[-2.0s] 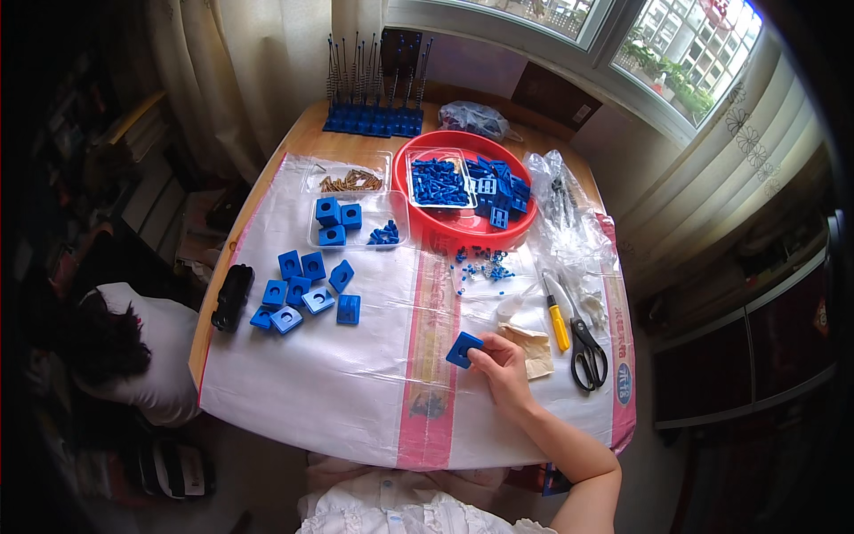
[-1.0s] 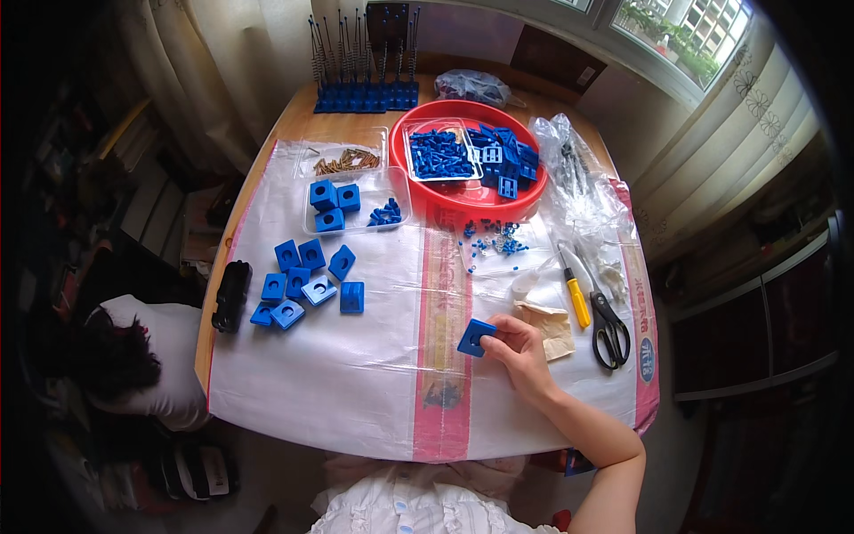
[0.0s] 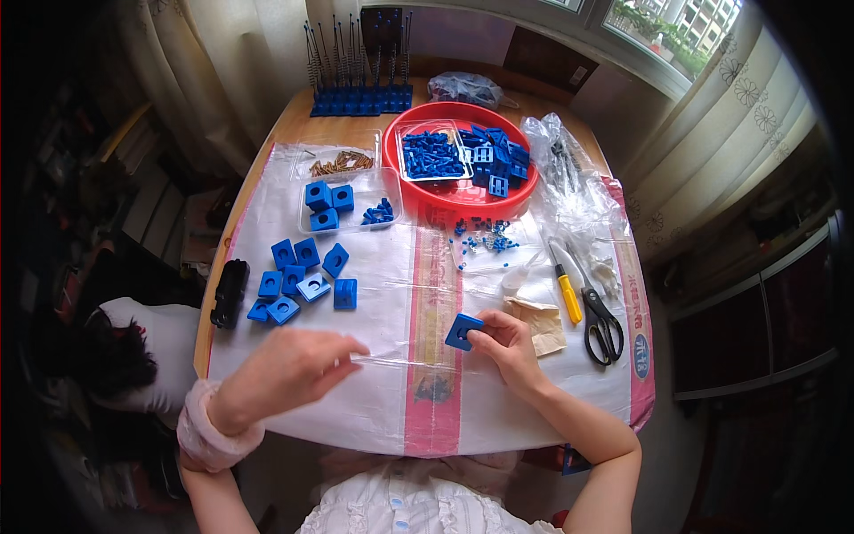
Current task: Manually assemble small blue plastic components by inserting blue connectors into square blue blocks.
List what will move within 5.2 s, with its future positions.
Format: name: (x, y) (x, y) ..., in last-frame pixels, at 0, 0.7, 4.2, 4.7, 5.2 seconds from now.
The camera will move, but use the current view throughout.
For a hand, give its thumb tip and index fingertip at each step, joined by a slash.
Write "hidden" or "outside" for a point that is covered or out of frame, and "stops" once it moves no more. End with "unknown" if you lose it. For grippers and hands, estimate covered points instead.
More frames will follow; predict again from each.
left hand: (354, 363)/(357, 349) (353, 169)/(353, 157) unknown

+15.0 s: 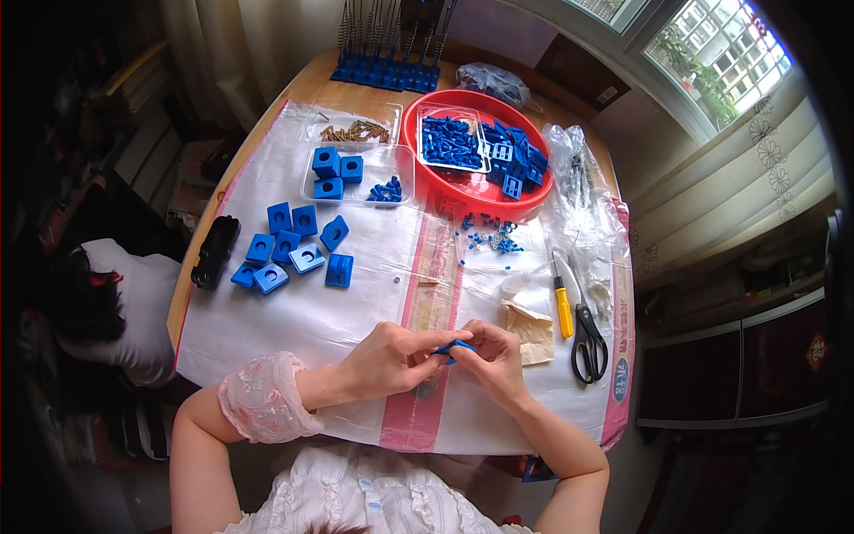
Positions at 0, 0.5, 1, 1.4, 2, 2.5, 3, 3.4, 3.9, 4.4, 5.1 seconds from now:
left hand: (439, 362)/(468, 333) (441, 358)/(466, 328) (441, 351)/(461, 324) (444, 338)/(457, 323) (441, 336)/(455, 328) (437, 338)/(448, 329) (438, 344)/(449, 335) (442, 347)/(452, 334) (443, 352)/(449, 337) (440, 358)/(454, 331) (439, 365)/(454, 343)

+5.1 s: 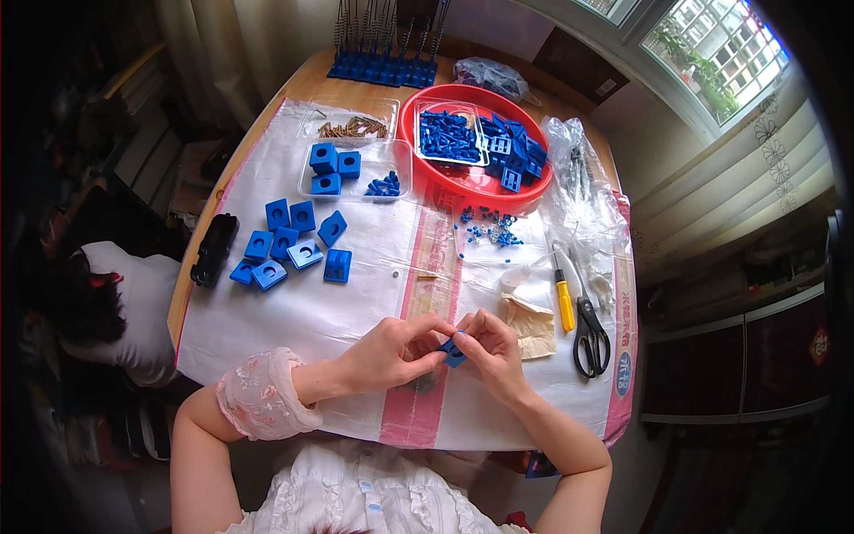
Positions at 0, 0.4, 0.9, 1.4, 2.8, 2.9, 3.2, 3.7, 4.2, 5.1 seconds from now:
square blue plastic block: (454, 350) (455, 349) (459, 333) (455, 336) stops
small translucent plastic cup: (512, 280) (512, 280) (512, 280) (512, 280) (517, 280) (517, 280) (552, 248) (557, 222) (550, 223) (541, 217)
left hand: (439, 359)/(454, 337) (439, 356)/(459, 335) (444, 342)/(445, 335) stops
right hand: (457, 337)/(462, 340) (459, 333)/(465, 330) (459, 333)/(462, 320) (457, 339)/(459, 321) (516, 284)/(524, 271) (517, 283)/(526, 271) (549, 248)/(560, 247) (556, 212)/(569, 218) (544, 220)/(559, 226) (537, 221)/(552, 222)

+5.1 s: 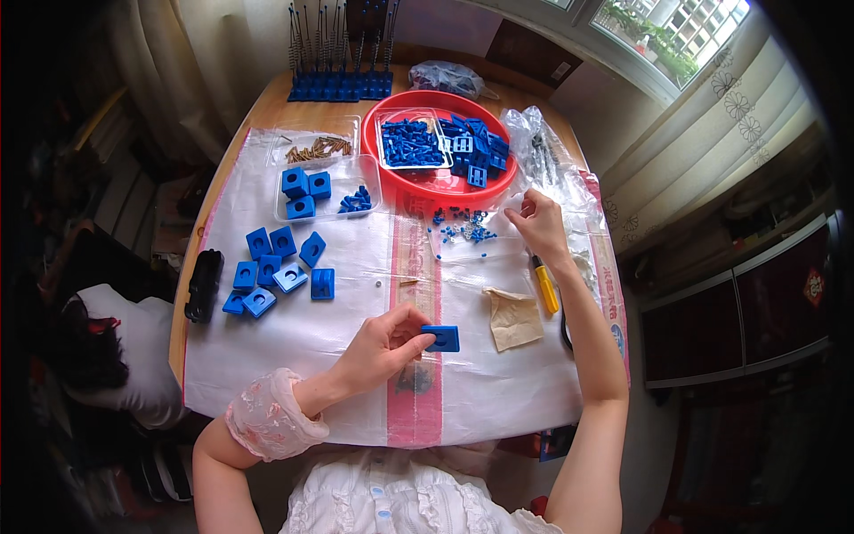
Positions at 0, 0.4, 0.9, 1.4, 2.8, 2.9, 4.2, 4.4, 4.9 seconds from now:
small translucent plastic cup: (511, 208) (501, 216) (499, 219) (501, 218) (501, 218) (501, 218) (536, 263) (535, 266) (525, 262)
right hand: (508, 212)/(523, 211) (498, 220)/(514, 215) (498, 224)/(512, 219) (512, 217)/(522, 203) (483, 234)/(490, 233) (510, 229)/(520, 232) (540, 256)/(550, 259) (537, 262)/(546, 261) (528, 264)/(533, 251)

